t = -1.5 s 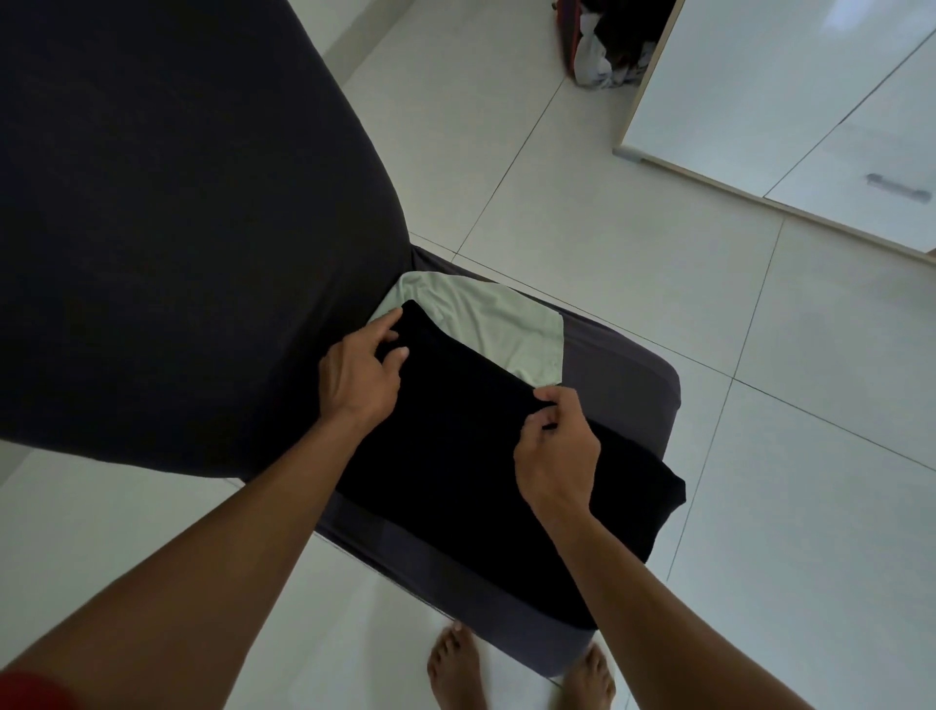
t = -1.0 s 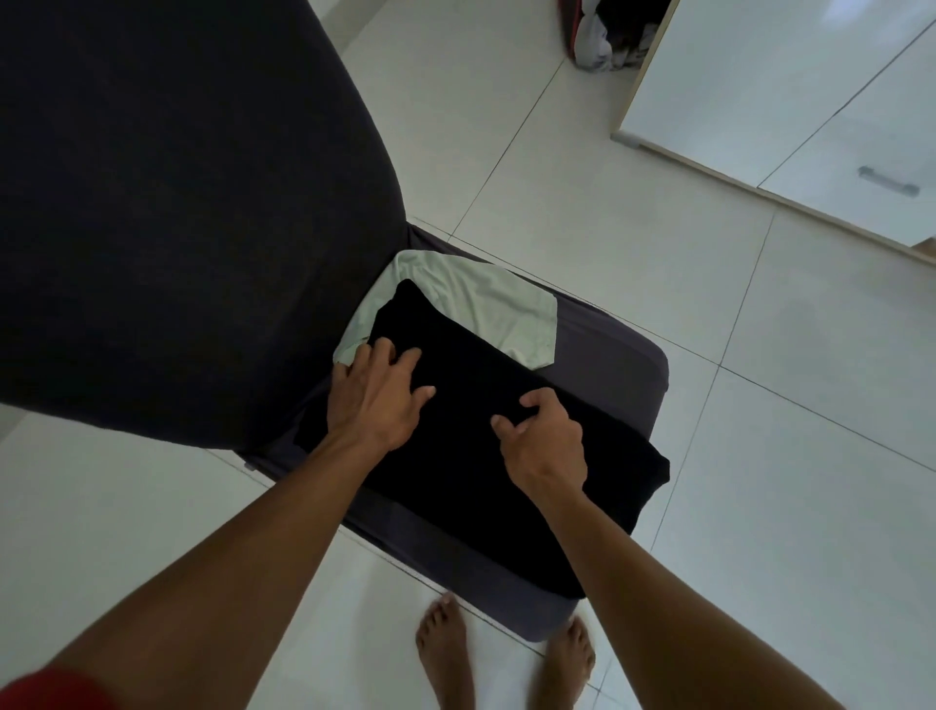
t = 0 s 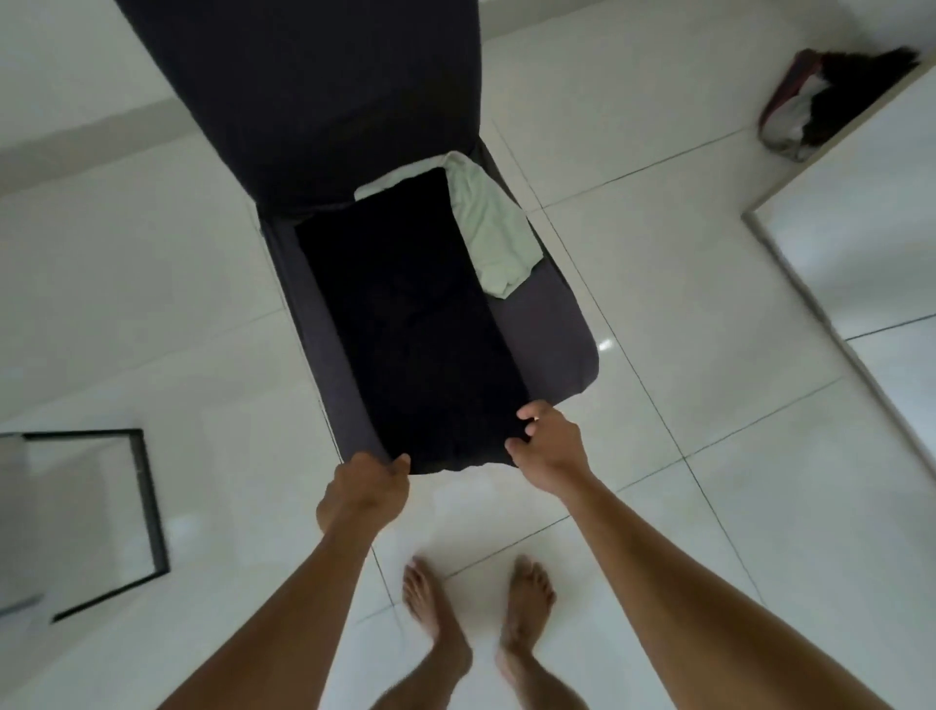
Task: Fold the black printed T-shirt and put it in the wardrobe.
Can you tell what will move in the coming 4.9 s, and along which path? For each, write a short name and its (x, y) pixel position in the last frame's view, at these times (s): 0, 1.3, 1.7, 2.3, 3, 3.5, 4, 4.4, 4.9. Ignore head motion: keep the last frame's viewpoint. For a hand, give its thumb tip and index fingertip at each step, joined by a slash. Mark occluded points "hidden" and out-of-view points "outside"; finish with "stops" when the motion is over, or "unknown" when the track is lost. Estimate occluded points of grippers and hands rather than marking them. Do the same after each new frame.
black printed T-shirt: (412, 334) (453, 415) (477, 458) (468, 401) (409, 293) stops
left hand: (402, 453)/(375, 471) (464, 539)/(467, 540) (498, 609)/(479, 596) (467, 600)/(433, 531) (344, 241)/(336, 248) (318, 215)/(316, 224) (313, 214)/(306, 226) (343, 304)/(336, 328) (374, 391)/(366, 418)
right hand: (513, 438)/(523, 410) (533, 530)/(531, 527) (580, 579)/(582, 557) (586, 506)/(550, 448) (415, 197)/(413, 202) (430, 182)/(433, 197) (417, 174)/(429, 187) (465, 267)/(476, 266) (491, 337)/(506, 350)

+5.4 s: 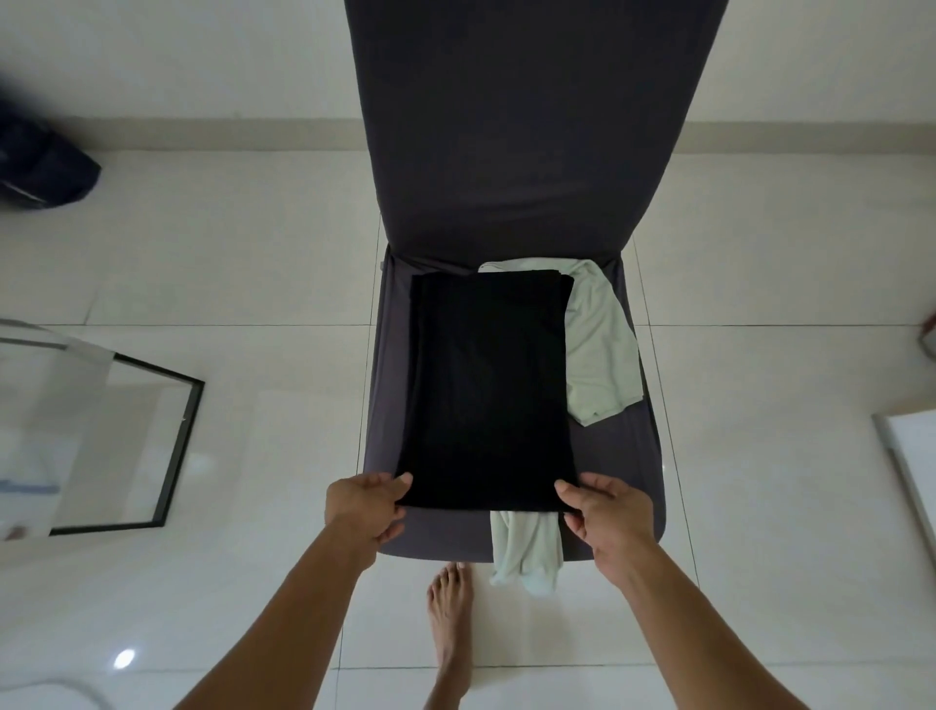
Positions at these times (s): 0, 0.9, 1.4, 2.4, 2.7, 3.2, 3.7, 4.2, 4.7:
black printed T-shirt: (487, 392) (476, 339) (454, 346) (527, 304) (522, 410) (519, 425) (511, 415) (696, 402) hidden
left hand: (412, 480)/(400, 488) (517, 352)/(492, 366) (461, 323)/(452, 333) (412, 223)/(424, 250) (456, 410)/(456, 434) (442, 402)/(439, 436) (455, 394)/(456, 379) (639, 288)/(663, 250) unknown
right hand: (552, 488)/(570, 480) (488, 419)/(486, 400) (513, 406)/(506, 417) (633, 230)/(610, 241) (583, 420)/(574, 421) (593, 412)/(589, 454) (555, 402)/(550, 384) (822, 360)/(793, 306) unknown

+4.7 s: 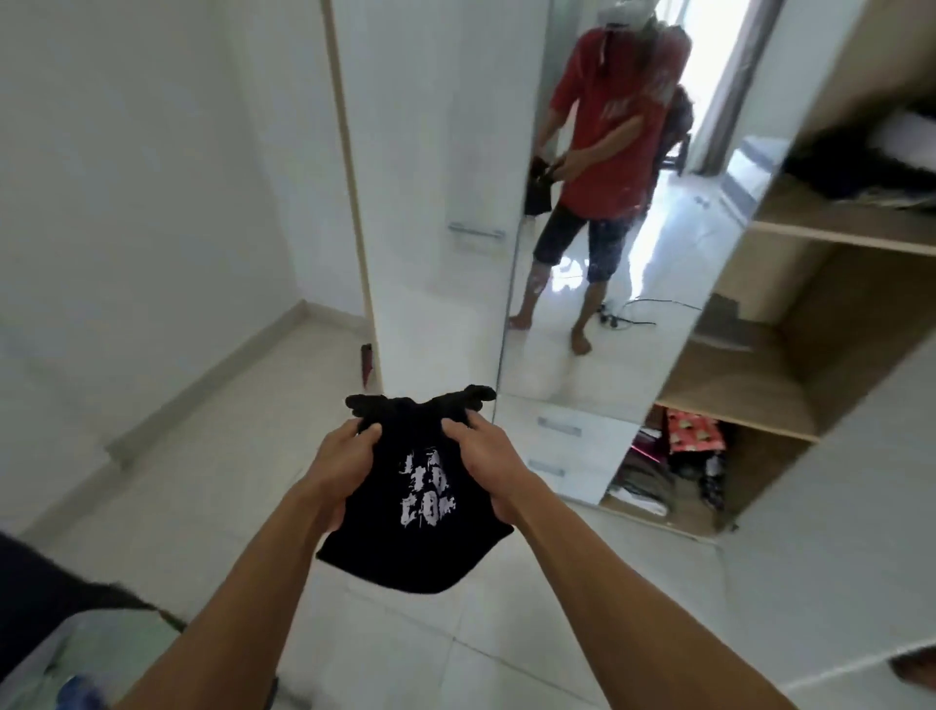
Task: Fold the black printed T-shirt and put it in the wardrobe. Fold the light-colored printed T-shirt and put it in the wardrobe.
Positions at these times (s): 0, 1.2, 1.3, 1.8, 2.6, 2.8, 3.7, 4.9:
black printed T-shirt: (418, 490) (799, 345) (792, 340) (747, 331) (723, 352) (723, 356) (712, 371) (791, 336)
left hand: (378, 431)/(393, 427) (757, 331)/(763, 326) (753, 324)/(753, 319) (715, 315)/(703, 310) (672, 367)/(659, 364) (669, 374)/(659, 367) (687, 359)/(676, 345) (641, 332)/(615, 335)
right hand: (443, 425)/(432, 419) (803, 352)/(796, 336) (793, 347)/(785, 332) (744, 331)/(739, 318) (737, 375)/(740, 368) (738, 379)/(741, 373) (709, 363)/(715, 353) (661, 334)/(648, 331)

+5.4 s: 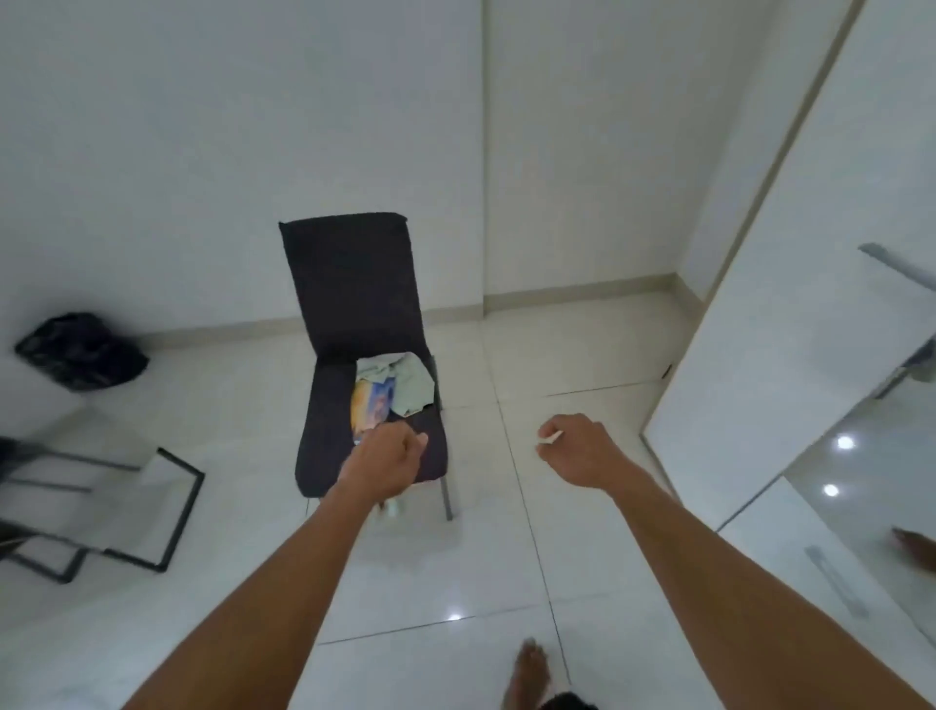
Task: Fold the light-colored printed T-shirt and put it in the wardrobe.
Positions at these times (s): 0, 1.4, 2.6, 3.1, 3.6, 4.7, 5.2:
pale green printed T-shirt: (386, 395) (378, 401) (331, 328) (292, 272) (196, 260) (188, 343) (234, 413)
left hand: (421, 434)/(407, 461) (357, 369)/(354, 363) (304, 300)/(313, 296) (225, 224)/(221, 228) (136, 237)/(164, 246) (83, 275)/(71, 282) (101, 337)/(87, 341)
right hand: (538, 449)/(537, 442) (382, 368)/(377, 364) (326, 256)/(337, 268) (271, 181)/(304, 199) (206, 152)/(236, 168) (288, 257)/(329, 268) (338, 298)/(368, 311)

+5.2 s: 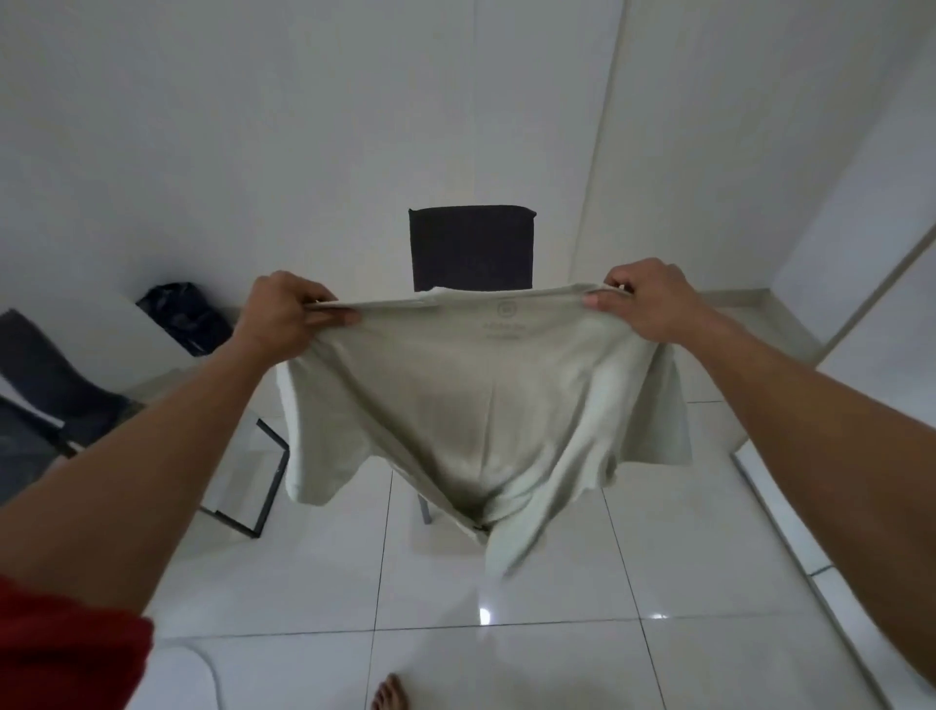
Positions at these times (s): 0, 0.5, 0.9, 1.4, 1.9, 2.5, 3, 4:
pale green printed T-shirt: (483, 403) (495, 434) (484, 456) (457, 418) (470, 404) (477, 416) stops
left hand: (356, 315)/(336, 317) (357, 346)/(353, 342) (367, 411)/(365, 415) (374, 387)/(376, 391) (400, 360)/(398, 361) (440, 366)/(439, 361) (459, 385)/(453, 374) (470, 422)/(460, 408)
right hand: (585, 295)/(610, 310) (589, 342)/(608, 353) (574, 394)/(587, 404) (524, 365)/(544, 376) (505, 337)/(516, 345) (512, 359)/(520, 357) (536, 392)/(543, 395) (550, 434)/(553, 433)

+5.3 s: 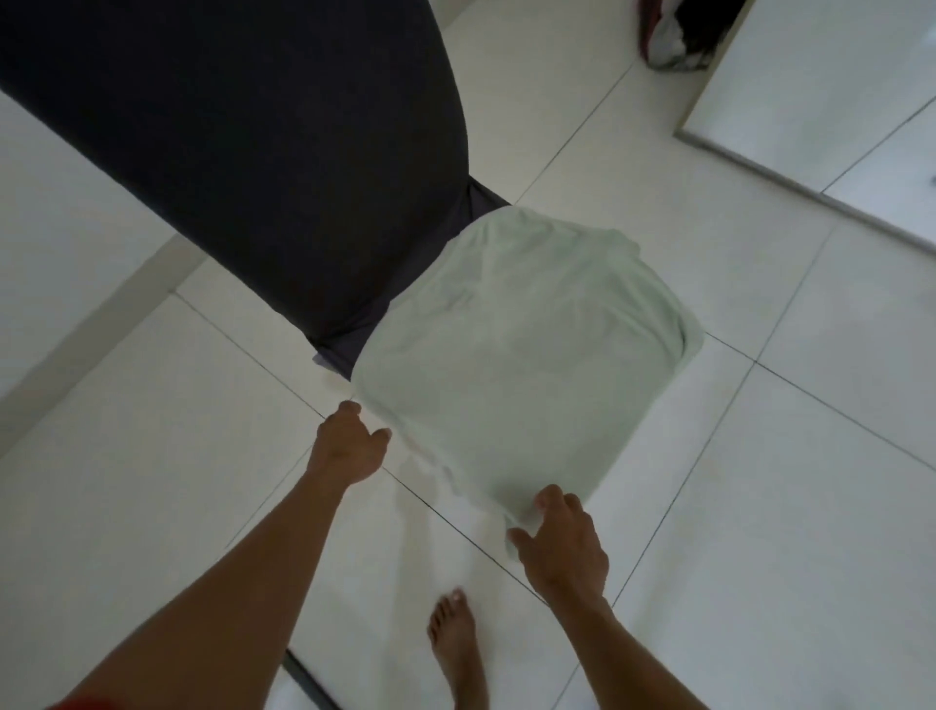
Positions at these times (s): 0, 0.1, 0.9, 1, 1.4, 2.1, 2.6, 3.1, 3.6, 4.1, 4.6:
pale green printed T-shirt: (519, 359) (518, 356) (516, 361) (513, 363) (520, 362) (517, 355) (513, 365) (518, 363) (553, 342) (554, 331) (544, 331)
left hand: (387, 427)/(352, 408) (385, 414)/(349, 397) (381, 396)/(366, 414) (372, 387)/(360, 412) (423, 419)/(420, 421) (410, 368)/(412, 383) (391, 366)/(393, 379) (382, 376)/(378, 386) (460, 268)/(462, 280) (394, 336)/(377, 328) (382, 344)/(383, 340)
right hand: (514, 522)/(538, 502) (506, 524)/(531, 504) (542, 530)/(537, 535) (550, 529)/(544, 532) (482, 508)/(505, 483) (531, 494)/(522, 501) (570, 553)/(572, 526) (609, 541)/(594, 534) (658, 415)/(663, 417) (525, 353)/(548, 331) (515, 292)/(514, 300)

